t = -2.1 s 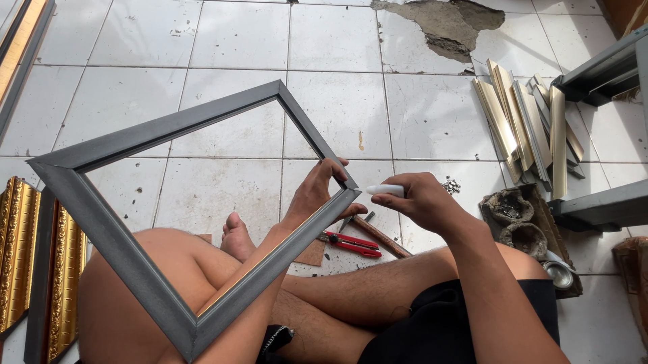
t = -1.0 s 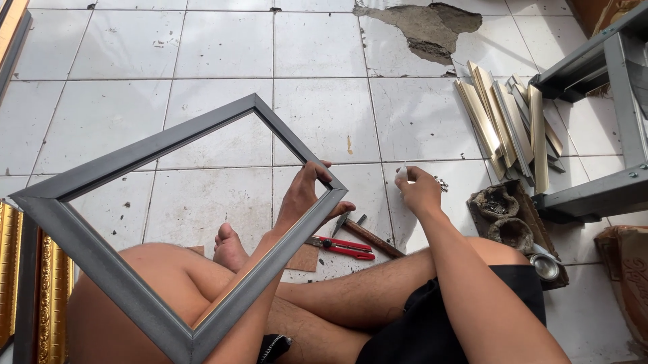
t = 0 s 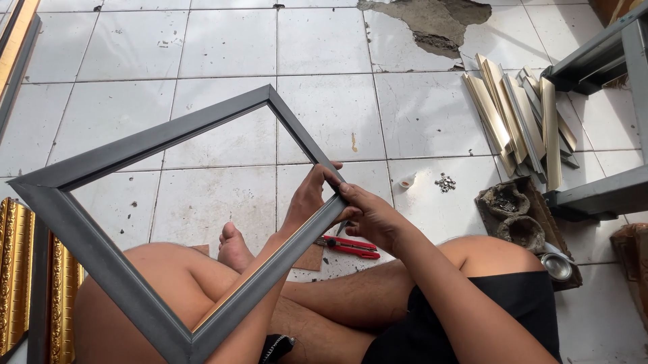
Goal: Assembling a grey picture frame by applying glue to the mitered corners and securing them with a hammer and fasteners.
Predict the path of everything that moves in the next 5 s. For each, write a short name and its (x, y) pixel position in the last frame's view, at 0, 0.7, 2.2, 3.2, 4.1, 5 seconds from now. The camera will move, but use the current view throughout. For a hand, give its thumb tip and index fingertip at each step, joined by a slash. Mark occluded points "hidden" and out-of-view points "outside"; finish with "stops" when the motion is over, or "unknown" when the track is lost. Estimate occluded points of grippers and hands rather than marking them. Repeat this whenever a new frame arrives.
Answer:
grey picture frame with gold trim: (197, 202) (270, 113) (378, 115) (309, 136) (332, 107) (378, 86)
left hand: (361, 207)/(337, 181) (341, 215)/(316, 200) (328, 179)/(322, 172) (239, 155)/(267, 158) (251, 152)/(267, 152) (333, 179)/(326, 166)
right hand: (344, 184)/(333, 189) (321, 210)/(325, 171) (413, 156)/(408, 152) (414, 159)/(377, 156) (414, 151)/(387, 146) (369, 175)/(370, 165)

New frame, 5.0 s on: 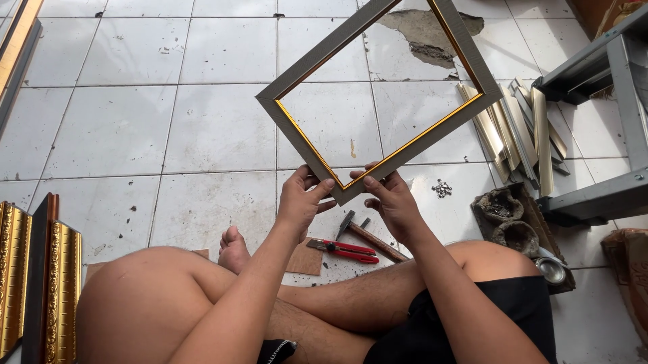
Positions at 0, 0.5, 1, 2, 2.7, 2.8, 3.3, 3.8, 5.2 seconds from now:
grey picture frame with gold trim: (377, 91) (403, 136) (391, 163) (416, 219) (412, 224) (408, 223) (390, 227) (389, 228) (334, 207)
small white glue bottle: hidden (402, 188) (402, 188) (354, 207) (353, 205) (352, 205) (352, 204) (352, 204) (359, 197)
left hand: (332, 182)/(325, 169) (337, 208)/(328, 157) (322, 207)/(318, 193) (320, 209)/(337, 184) (325, 209)/(343, 179) (326, 209)/(342, 179) (327, 211)/(342, 175) (325, 212)/(341, 175) (330, 206)/(320, 173)
right hand: (367, 178)/(368, 169) (336, 202)/(340, 188) (413, 187)/(428, 164) (349, 216)/(346, 207) (346, 213)/(345, 207) (345, 213)/(344, 207) (344, 209)/(345, 208) (345, 211)/(346, 209) (350, 203)/(350, 198)

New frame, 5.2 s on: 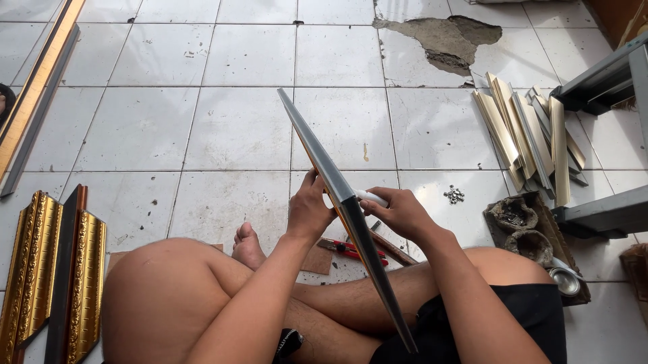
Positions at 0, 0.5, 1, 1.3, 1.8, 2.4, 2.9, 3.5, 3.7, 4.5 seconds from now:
grey picture frame with gold trim: (346, 207) (242, 246) stops
small white glue bottle: (372, 198) (380, 192) (375, 195) (376, 194) (380, 192) (379, 192) (379, 192) (385, 188) (381, 191) (400, 179)
left hand: (342, 206)/(333, 173) (358, 212)/(337, 181) (351, 204)/(342, 182) (348, 203)/(342, 182) (357, 207)/(340, 181) stops
right hand: (362, 203)/(362, 199) (369, 197)/(370, 195) (366, 202)/(366, 199) (365, 200)/(366, 200) (368, 197)/(371, 199) (368, 198)/(370, 201) (369, 197)/(370, 200) (375, 190)/(377, 199) (370, 195)/(374, 202) (387, 173)/(387, 177)

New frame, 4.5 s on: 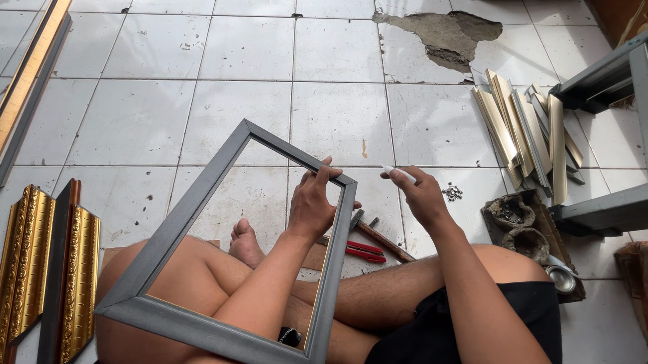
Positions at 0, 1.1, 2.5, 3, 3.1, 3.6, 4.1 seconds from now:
grey picture frame with gold trim: (240, 244) (239, 246) (239, 244) (240, 244) (240, 245) (341, 112) (388, 117)
small white glue bottle: (401, 175) (407, 190) stops
small dark metal piece: (374, 222) (370, 219) (372, 194) hidden hidden hidden (382, 226)
left hand: (362, 204)/(339, 175) (356, 202)/(338, 176) (357, 201)/(342, 178) (360, 200)/(348, 180) (362, 200)/(349, 180) (344, 210)/(322, 200) (359, 190)/(315, 161)
right hand: (388, 169)/(388, 173) (374, 220)/(374, 216) (377, 201)/(376, 196) (352, 181)/(343, 190) (354, 179)/(347, 187) (337, 222)/(338, 189) (394, 165)/(376, 164)

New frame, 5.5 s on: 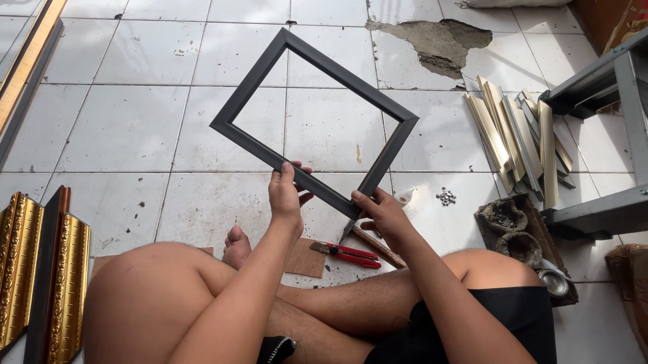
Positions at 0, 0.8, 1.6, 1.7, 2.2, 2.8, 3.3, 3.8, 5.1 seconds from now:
grey picture frame with gold trim: (316, 121) (353, 115) (364, 153) (356, 153) (318, 133) (323, 147) (326, 148) (352, 86) (398, 110)
left hand: (284, 163)/(299, 164) (332, 172)/(343, 167) (363, 201)/(353, 180) (339, 177)/(347, 175) (277, 156)/(288, 149) (264, 163)/(290, 175) (266, 164)/(290, 179) (315, 161)/(303, 155) (331, 180)/(320, 189)
right hand: (353, 193)/(356, 197) (379, 180)/(375, 174) (401, 167)/(388, 161) (388, 169)/(374, 163) (395, 177)/(390, 175) (396, 174)/(391, 167) (433, 169)/(398, 172) (396, 174)/(395, 158) (366, 187)/(354, 188)

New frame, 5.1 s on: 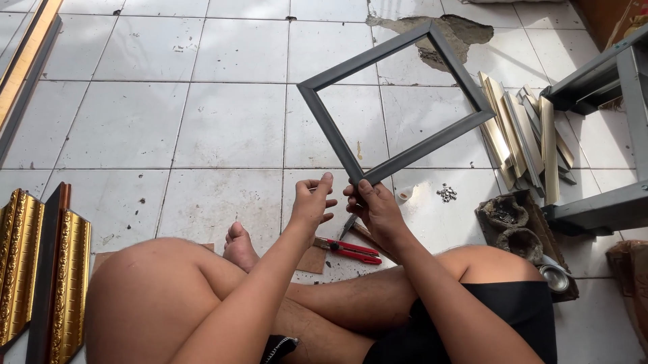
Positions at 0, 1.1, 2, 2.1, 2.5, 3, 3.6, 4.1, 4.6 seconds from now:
grey picture frame with gold trim: (396, 102) (295, 132) (303, 127) (306, 125) (328, 125) (342, 128) stops
brown square pad: (312, 260) (303, 250) (326, 197) (326, 197) (326, 201) (336, 202) (341, 197) (354, 199) (354, 199)
red utility knife: (348, 251) hidden (328, 238) (311, 246) (330, 252) stops
left hand: (329, 174)/(319, 183) (299, 172)/(297, 170) (302, 164)/(300, 164) (307, 165)/(303, 167) (312, 169)/(307, 184) (330, 208)/(330, 178) (337, 215)/(334, 176) (337, 195)/(336, 167) (336, 218)/(334, 188)
right hand: (364, 181)/(353, 181) (311, 261)/(313, 216) (333, 246)/(329, 224) (311, 242)/(320, 221) (342, 212)/(336, 204) (347, 206)/(343, 201) (355, 206)/(351, 196) (484, 172)/(484, 169) (457, 185)/(452, 181)

